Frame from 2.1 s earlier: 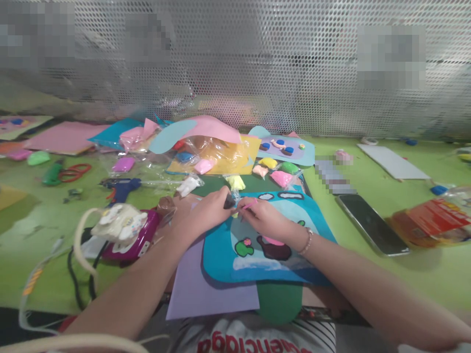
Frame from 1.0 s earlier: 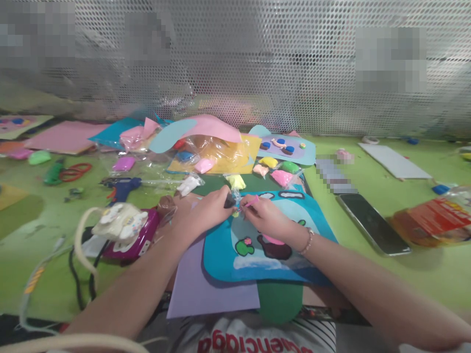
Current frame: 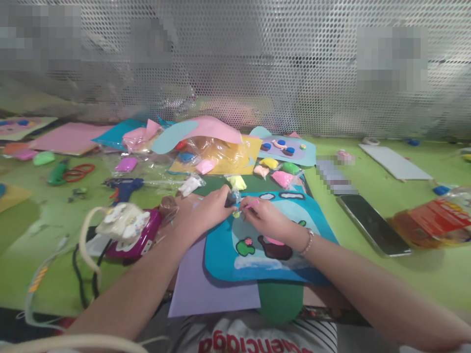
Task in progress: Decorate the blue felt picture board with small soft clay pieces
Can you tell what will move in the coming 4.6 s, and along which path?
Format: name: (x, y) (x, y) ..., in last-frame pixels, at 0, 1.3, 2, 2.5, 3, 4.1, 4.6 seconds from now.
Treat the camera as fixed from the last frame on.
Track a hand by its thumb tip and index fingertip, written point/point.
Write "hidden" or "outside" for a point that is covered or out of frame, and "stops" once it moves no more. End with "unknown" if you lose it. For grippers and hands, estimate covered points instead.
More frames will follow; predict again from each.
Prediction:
small bag of black clay: (231, 199) (228, 191) (244, 210) (246, 213) (245, 213) (243, 211) (232, 194)
pink sculpting tool: (249, 206) hidden (263, 208) (261, 216) (268, 215) (284, 200) (283, 195)
left hand: (234, 209)/(228, 200) (238, 192)/(230, 186) (257, 217)/(247, 205) (259, 217)/(250, 207) (258, 215)/(252, 206) (255, 210)/(248, 203) (238, 194)/(231, 190)
right hand: (246, 210)/(242, 214) (262, 191)/(253, 199) (257, 207)/(251, 207) (262, 210)/(252, 210) (268, 208)/(260, 213) (268, 196)/(266, 193) (266, 195)/(267, 202)

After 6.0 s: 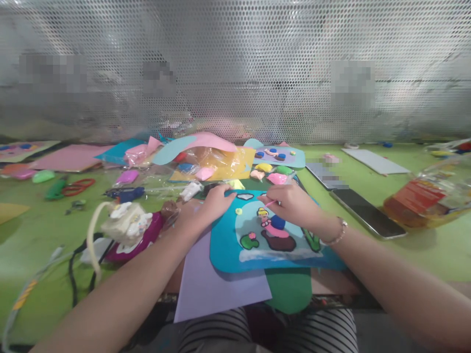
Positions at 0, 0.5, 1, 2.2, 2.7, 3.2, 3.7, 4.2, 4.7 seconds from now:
blue felt picture board: (274, 227) (283, 228) stops
pink sculpting tool: (271, 203) (264, 203) (265, 199) (271, 190) (272, 189) stops
left hand: (236, 194)/(236, 193) (243, 196)/(242, 195) (247, 204)/(249, 195) (249, 206)/(251, 200) (245, 197)/(247, 191) (246, 198)/(247, 193) stops
right hand: (263, 199)/(277, 208) (260, 203)/(263, 207) (260, 201)/(260, 203) (260, 197)/(263, 199) (263, 193)/(267, 202) (262, 191)/(266, 203) (262, 195)/(262, 198) (263, 191)/(269, 207) (261, 197)/(262, 200)

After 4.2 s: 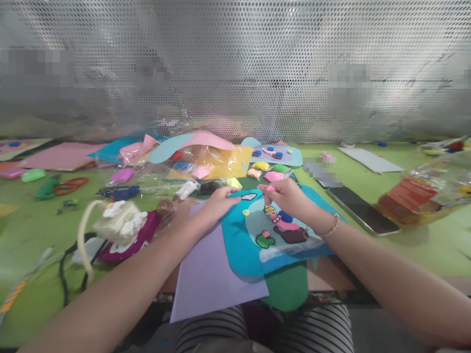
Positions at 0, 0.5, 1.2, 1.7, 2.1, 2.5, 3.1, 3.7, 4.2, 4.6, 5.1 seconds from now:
left hand: (243, 198)/(243, 192) (243, 199)/(245, 194) (242, 198)/(245, 188) (240, 201)/(241, 193) (243, 195)/(243, 186) (256, 206)/(257, 196) (253, 200)/(255, 203) (253, 198)/(249, 202) (253, 195)/(252, 199) (257, 197)/(257, 202) (257, 199)/(259, 202)
right hand: (260, 189)/(266, 205) (258, 196)/(259, 198) (258, 190)/(264, 199) (258, 189)/(263, 201) (258, 189)/(263, 199) (256, 194)/(259, 205) (258, 190)/(259, 203) (263, 185)/(262, 199) (260, 188)/(258, 198) (254, 195)/(250, 193) (252, 197)/(254, 198)

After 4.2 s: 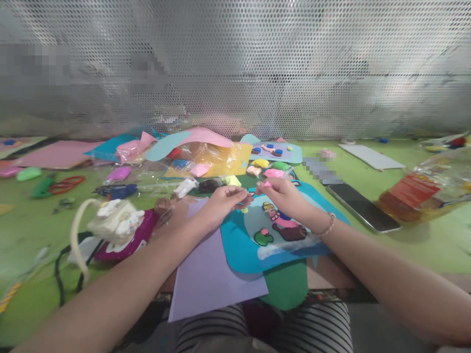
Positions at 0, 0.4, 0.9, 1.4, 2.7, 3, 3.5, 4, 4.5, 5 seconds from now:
pink sculpting tool: (267, 183) (269, 184) (274, 185) (273, 184) (276, 183) (276, 182) (279, 178) (276, 180) (272, 185) (272, 184)
left hand: (251, 193)/(251, 197) (255, 195)/(255, 200) (256, 197)/(257, 200) (256, 199)/(257, 201) (237, 185)/(238, 188) (235, 197)/(232, 190) (243, 190)/(242, 189) (253, 198)/(252, 196) (257, 204)/(256, 203) (256, 205)/(252, 204)
right hand: (258, 185)/(256, 196) (252, 193)/(248, 191) (250, 195)/(253, 197) (252, 192)/(253, 195) (254, 191)/(255, 194) (256, 187)/(256, 191) (258, 182)/(258, 187) (256, 187)/(256, 191) (251, 193)/(253, 196) (252, 194)/(252, 197)

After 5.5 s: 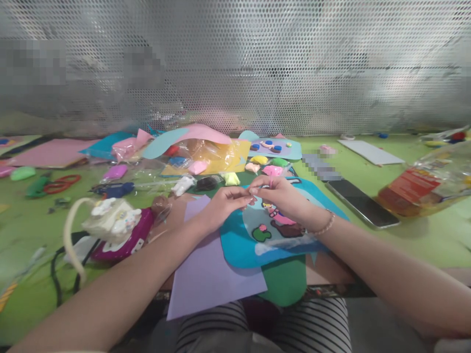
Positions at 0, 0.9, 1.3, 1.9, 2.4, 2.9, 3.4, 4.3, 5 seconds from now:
pink sculpting tool: (271, 181) (270, 182) (270, 182) (271, 182) (274, 178) (275, 176) (274, 177) (265, 186) (259, 194)
left hand: (254, 200)/(255, 202) (255, 203)/(248, 200) (256, 202)/(251, 203) (256, 203)/(258, 204) (237, 187)/(235, 186) (239, 190)/(232, 182) (248, 203)/(251, 194) (250, 208)/(250, 195) (250, 209)/(252, 193)

